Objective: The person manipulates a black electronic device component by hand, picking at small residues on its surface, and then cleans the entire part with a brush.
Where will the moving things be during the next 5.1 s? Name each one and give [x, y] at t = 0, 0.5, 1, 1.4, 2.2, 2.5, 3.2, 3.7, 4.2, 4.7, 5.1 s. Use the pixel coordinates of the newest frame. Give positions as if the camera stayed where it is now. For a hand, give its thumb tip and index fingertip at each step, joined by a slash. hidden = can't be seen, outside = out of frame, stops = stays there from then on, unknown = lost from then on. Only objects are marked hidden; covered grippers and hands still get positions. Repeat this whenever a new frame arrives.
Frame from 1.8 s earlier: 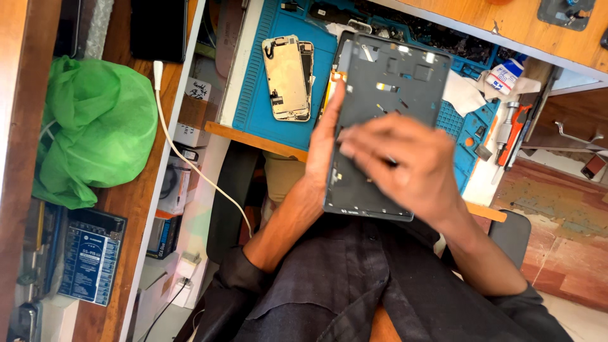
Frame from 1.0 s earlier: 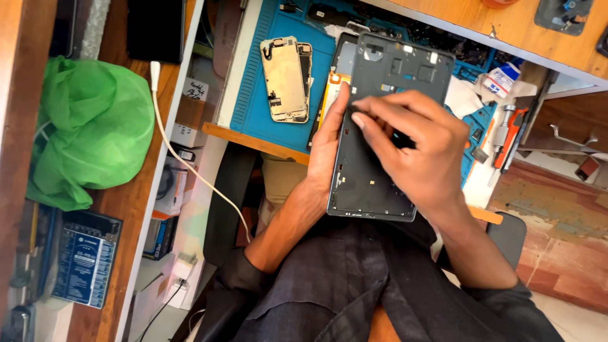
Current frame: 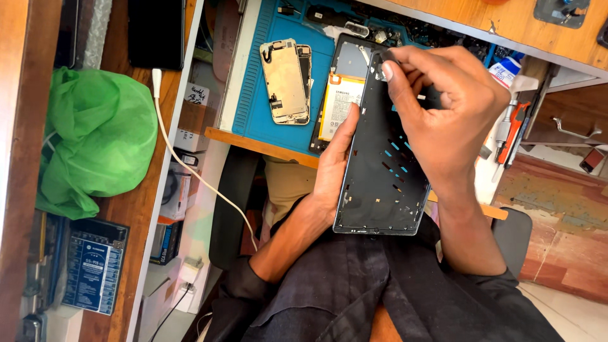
black tablet frame panel: [391, 147] [392, 150] [394, 151] [380, 133] [376, 133] [374, 129] [372, 121] [369, 111] [368, 114] [381, 100] [398, 110]
small flat dark scraping piece: [383, 60] [373, 65] [389, 60] [338, 131] [332, 162] [332, 151] hidden hidden hidden hidden hidden
left hand: [350, 111]/[389, 118] [353, 113]/[392, 122] [356, 114]/[393, 122] [330, 103]/[372, 111] [325, 99]/[354, 96] [325, 91]/[371, 91] [322, 78]/[389, 80] [317, 69]/[389, 70] [313, 76]/[384, 74] [318, 64]/[406, 56] [330, 82]/[377, 82]
right hand: [394, 69]/[401, 55] [385, 75]/[392, 65] [396, 72]/[405, 52] [348, 130]/[349, 115] [342, 168]/[339, 154] [343, 161]/[339, 150] [342, 187]/[334, 177] [345, 194]/[334, 181] [340, 209]/[333, 197] [386, 146]/[379, 126] [403, 95]/[407, 74]

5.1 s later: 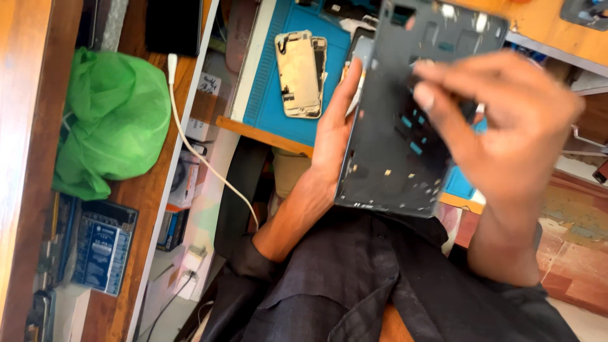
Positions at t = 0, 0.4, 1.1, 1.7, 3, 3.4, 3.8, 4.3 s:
black tablet frame panel: [416, 106] [409, 133] [391, 105] [392, 101] [398, 129] [400, 138] [410, 97] [427, 115]
small flat dark scraping piece: hidden [420, 25] hidden hidden [409, 74] [440, 64] [517, 46] hidden
left hand: [347, 75]/[396, 78] [362, 90]/[426, 100] [335, 80]/[393, 75] [341, 62]/[391, 42] [360, 81]/[400, 70] [355, 77]/[412, 69] [408, 189]/[282, 74] [420, 181]/[313, 73]
right hand: [426, 91]/[432, 68] [433, 37]/[437, 24] [342, 157]/[337, 142] [354, 162]/[346, 146] [422, 85]/[413, 79] [445, 62]/[447, 55] [508, 57]/[509, 52] [496, 69]/[506, 55]

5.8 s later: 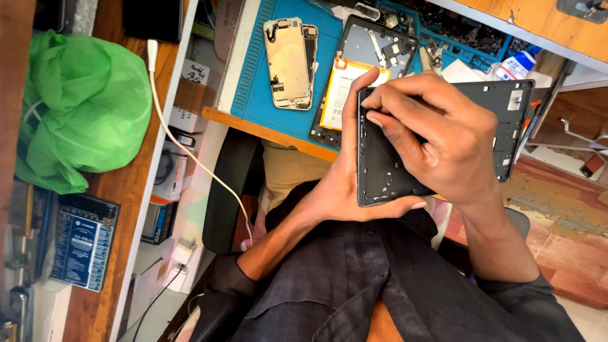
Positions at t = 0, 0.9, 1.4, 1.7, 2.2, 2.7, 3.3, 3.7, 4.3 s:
black tablet frame panel: [439, 139] [443, 138] [439, 140] [431, 136] [425, 138] [420, 131] stops
left hand: [420, 201]/[361, 78] [422, 201]/[370, 80] [423, 202]/[369, 76] [424, 200]/[359, 67] [414, 208]/[383, 76] [399, 190]/[375, 110] [388, 191]/[376, 105] [390, 188]/[378, 106] [389, 188]/[385, 102]
right hand: [372, 112]/[378, 93] [385, 100]/[394, 83] [381, 117]/[385, 101] [375, 127]/[379, 111] [373, 151]/[372, 134] [367, 165]/[363, 150] [375, 168]/[359, 157] [368, 160]/[364, 146] [367, 158]/[364, 146]

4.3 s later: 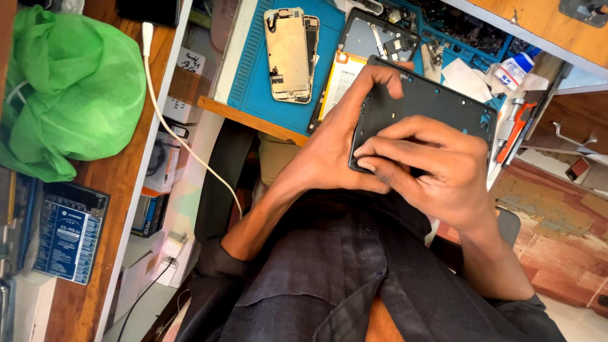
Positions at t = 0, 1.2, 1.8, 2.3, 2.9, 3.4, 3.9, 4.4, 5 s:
black tablet frame panel: [423, 126] [424, 131] [426, 135] [424, 136] [426, 127] [429, 128] [437, 135] [358, 138] [351, 123]
small flat dark scraping piece: hidden hidden hidden hidden hidden [391, 79] [372, 72] [493, 124] [483, 113]
left hand: [390, 185]/[389, 97] [389, 189]/[390, 94] [394, 190]/[390, 89] [386, 189]/[383, 84] [389, 190]/[373, 44] [402, 200]/[364, 31] [404, 202]/[376, 48] [311, 167]/[305, 39] [284, 75]/[353, 39]
right hand: [369, 155]/[366, 142] [367, 157]/[365, 140] [368, 141]/[370, 124] [363, 142]/[365, 125] [357, 156]/[357, 138] [398, 87]/[416, 61] [388, 75]/[399, 56] [515, 105]/[500, 114] [525, 138]/[535, 137]

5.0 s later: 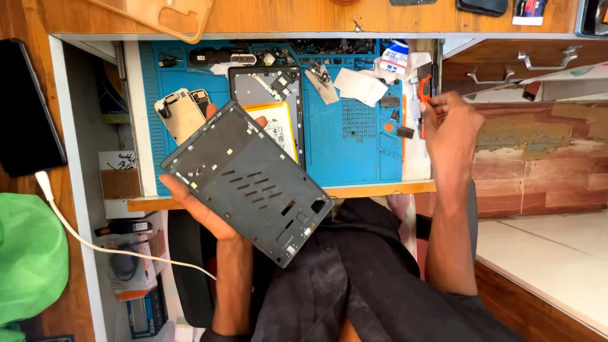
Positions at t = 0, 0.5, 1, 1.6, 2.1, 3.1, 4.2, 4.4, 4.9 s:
black tablet frame panel: [247, 182] [213, 178] [246, 187] [229, 196] [238, 202] [269, 192] [252, 196] [254, 185] [232, 166]
orange-handled paintbrush: [425, 101] [437, 99] [449, 99] [387, 79] [386, 89] [308, 168] [298, 218] [294, 196] [304, 132]
left hand: [155, 179]/[211, 111] [110, 183]/[162, 111] [149, 172]/[196, 106] [137, 177]/[188, 115] [142, 176]/[198, 113] [194, 153]/[239, 122] [174, 144]/[228, 109] [182, 130]/[239, 113] [138, 123]/[193, 90]
right hand: [425, 108]/[432, 103] [437, 114]/[445, 110] [502, 119]/[493, 91] [359, 115]/[373, 90] [388, 97]/[382, 104] [245, 154]/[225, 155] [247, 235]/[240, 233] [233, 237]/[233, 239] [248, 197]/[238, 180]

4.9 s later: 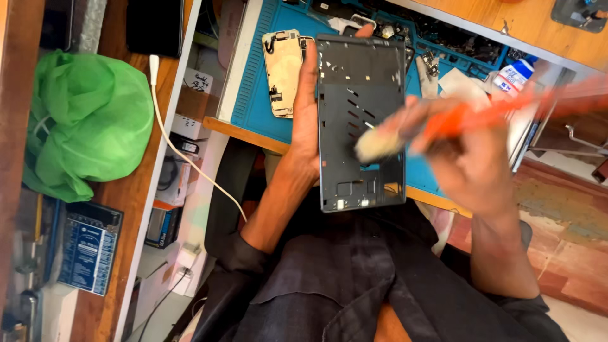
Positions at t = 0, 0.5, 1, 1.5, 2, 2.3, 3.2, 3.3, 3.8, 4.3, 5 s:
black tablet frame panel: [362, 122] [319, 97] [313, 95] [303, 97] [317, 103] [348, 116] [346, 110] [368, 124] [394, 148] [371, 136] [345, 135]
orange-handled paintbrush: [465, 116] [396, 182] [397, 192] [426, 156] [446, 172] [422, 168] [436, 185] [433, 180] [474, 182] [440, 184] [481, 179]
left hand: [305, 46]/[366, 36] [254, 41]/[338, 21] [243, 62]/[320, 16] [226, 80]/[276, 11] [254, 107]/[281, 27] [310, 128]/[346, 37] [306, 120]/[339, 26] [342, 131]/[379, 47] [385, 172]/[421, 86] [361, 169]/[402, 108] [265, 100]/[352, 36]
right hand: [415, 150]/[399, 133] [376, 178]/[363, 165] [378, 170]/[365, 161] [399, 145]/[392, 133] [401, 147]/[407, 133] [384, 119]/[390, 104] [404, 142]/[414, 126] [402, 118]/[416, 105] [428, 110]/[442, 97] [399, 138]/[407, 126] [420, 118]/[436, 100]

